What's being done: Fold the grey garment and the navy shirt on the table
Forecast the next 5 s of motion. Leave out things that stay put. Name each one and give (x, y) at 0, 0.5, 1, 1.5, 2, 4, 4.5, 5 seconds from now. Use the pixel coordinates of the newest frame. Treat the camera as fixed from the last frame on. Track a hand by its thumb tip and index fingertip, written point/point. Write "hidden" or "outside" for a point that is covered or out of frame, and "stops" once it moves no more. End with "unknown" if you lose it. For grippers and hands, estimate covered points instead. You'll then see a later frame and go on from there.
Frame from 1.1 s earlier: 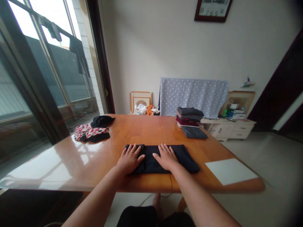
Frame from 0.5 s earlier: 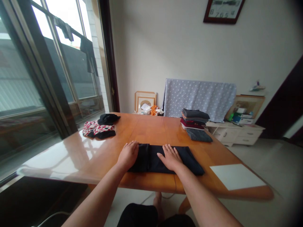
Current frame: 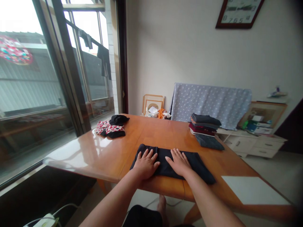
navy shirt: (167, 164) (167, 163) (170, 162) (173, 163) (173, 162) (175, 162) (164, 161) (160, 162)
left hand: (160, 163)/(158, 155) (160, 159)/(154, 155) (152, 153)/(151, 157) (164, 155)/(163, 158) (161, 149)/(161, 151) (176, 169)/(170, 156) (174, 170)/(169, 156) (165, 170)/(165, 155)

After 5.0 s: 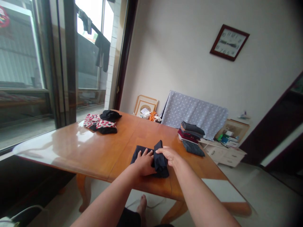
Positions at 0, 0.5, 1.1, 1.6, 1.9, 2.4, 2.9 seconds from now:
navy shirt: (152, 162) (148, 162) (146, 161) (148, 161) (149, 160) (150, 161) (147, 161)
left hand: (157, 170)/(157, 157) (132, 156)/(136, 153) (132, 152)/(135, 152) (137, 155)/(135, 157) (134, 155)/(134, 154) (150, 157)/(149, 149) (149, 158)/(147, 149)
right hand: (157, 153)/(157, 150) (151, 153)/(150, 150) (154, 151)/(153, 150) (164, 156)/(163, 158) (165, 157)/(163, 159) (166, 150)/(162, 151) (151, 156)/(153, 150)

